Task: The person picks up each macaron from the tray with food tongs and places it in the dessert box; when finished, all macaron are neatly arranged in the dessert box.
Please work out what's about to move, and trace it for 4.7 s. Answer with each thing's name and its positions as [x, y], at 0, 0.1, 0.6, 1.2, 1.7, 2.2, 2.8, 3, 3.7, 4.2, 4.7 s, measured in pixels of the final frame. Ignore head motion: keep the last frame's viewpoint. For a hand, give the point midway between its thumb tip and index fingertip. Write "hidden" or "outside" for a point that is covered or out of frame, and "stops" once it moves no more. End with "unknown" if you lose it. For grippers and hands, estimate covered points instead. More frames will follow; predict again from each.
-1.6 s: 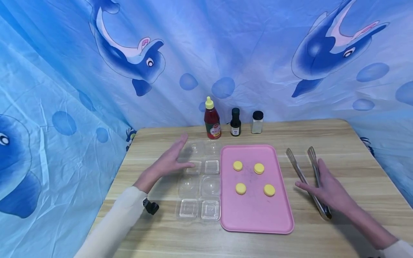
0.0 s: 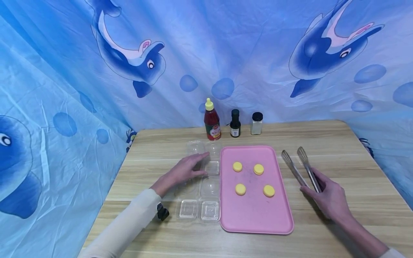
metal food tongs: [308, 180] [306, 178] [289, 179] [284, 183] [284, 183] [284, 182] [283, 180] [279, 176] [244, 168] [234, 166] [232, 167]
yellow macaron: [259, 169] [259, 169] [259, 169] [259, 169] [259, 169] [259, 168] [258, 165] [253, 162] [219, 160] [212, 161] [210, 164]
right hand: [305, 178] [303, 179] [289, 184] [284, 190] [284, 191] [286, 190] [285, 187] [281, 182] [244, 173] [235, 170] [234, 170]

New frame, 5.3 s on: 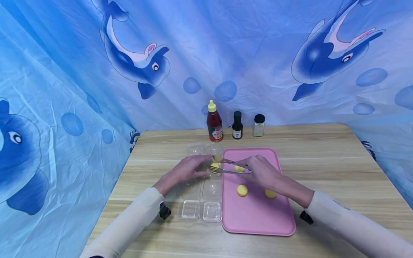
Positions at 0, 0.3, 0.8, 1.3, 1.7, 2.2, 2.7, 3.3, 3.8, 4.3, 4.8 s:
metal food tongs: [236, 168] [241, 164] [257, 169] [261, 174] [262, 175] [263, 175] [263, 175] [259, 169] [242, 164] [219, 165] [214, 167]
yellow macaron: [239, 168] [239, 168] [239, 168] [239, 168] [239, 168] [239, 168] [240, 168] [235, 162] [217, 159] [198, 162] [193, 165]
left hand: [207, 167] [207, 166] [199, 162] [189, 162] [187, 164] stops
right hand: [237, 171] [241, 168] [259, 173] [264, 178] [265, 179] [266, 179] [266, 180] [264, 174] [243, 168] [222, 169] [216, 169]

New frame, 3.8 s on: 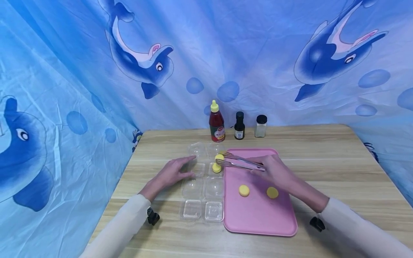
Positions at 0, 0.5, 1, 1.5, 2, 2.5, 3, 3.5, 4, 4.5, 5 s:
metal food tongs: [245, 163] [222, 164] [216, 166] [215, 167] [217, 165] [231, 164] [252, 170] [264, 184] [269, 192] stops
yellow macaron: [219, 158] [200, 161] [195, 165] [196, 168] stops
left hand: [191, 167] [191, 167] [191, 167] [191, 167] [191, 167] [191, 167] [193, 169] [202, 187] [207, 204] [208, 209] [208, 210]
right hand: [245, 167] [224, 169] [218, 169] [216, 169] [218, 168] [233, 169] [254, 175] [267, 188] [273, 196] stops

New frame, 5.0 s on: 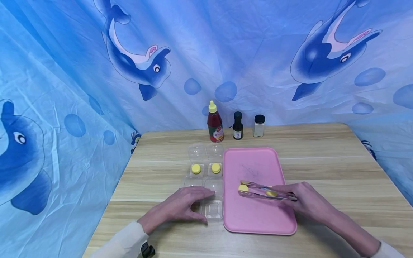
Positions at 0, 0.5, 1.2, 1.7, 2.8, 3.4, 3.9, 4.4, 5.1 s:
metal food tongs: [270, 193] [262, 195] [242, 203] [240, 204] [259, 194] [282, 194] [294, 196] [297, 198] [298, 198]
yellow macaron: [243, 190] [235, 193] [216, 205] [213, 207] [214, 211] stops
right hand: [274, 197] [267, 200] [248, 207] [244, 208] [265, 200] [285, 199] [298, 202] [301, 205] [302, 206]

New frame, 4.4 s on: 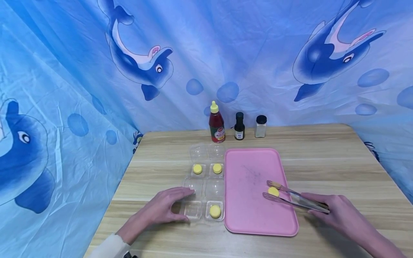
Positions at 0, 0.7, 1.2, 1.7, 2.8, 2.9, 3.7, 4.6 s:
metal food tongs: [299, 199] [299, 200] [291, 196] [259, 192] [212, 204] [211, 204] [208, 204] [250, 185]
yellow macaron: [274, 192] [274, 192] [264, 190] [235, 191] [193, 207] stops
right hand: [303, 206] [304, 207] [294, 202] [264, 198] [216, 204] [215, 204] [213, 205] [252, 189]

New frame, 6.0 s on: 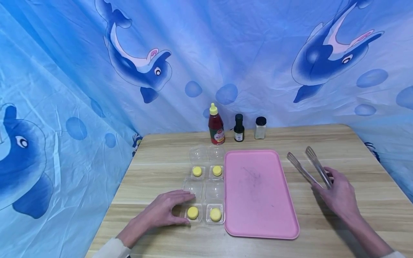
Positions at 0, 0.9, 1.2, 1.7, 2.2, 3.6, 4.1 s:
metal food tongs: [315, 173] [314, 186] stops
left hand: [188, 213] [188, 213] [188, 212] [184, 184] [191, 150] [208, 151] [208, 151]
right hand: [319, 178] [316, 178] [312, 170] [293, 157] [249, 145] [218, 150] [217, 149]

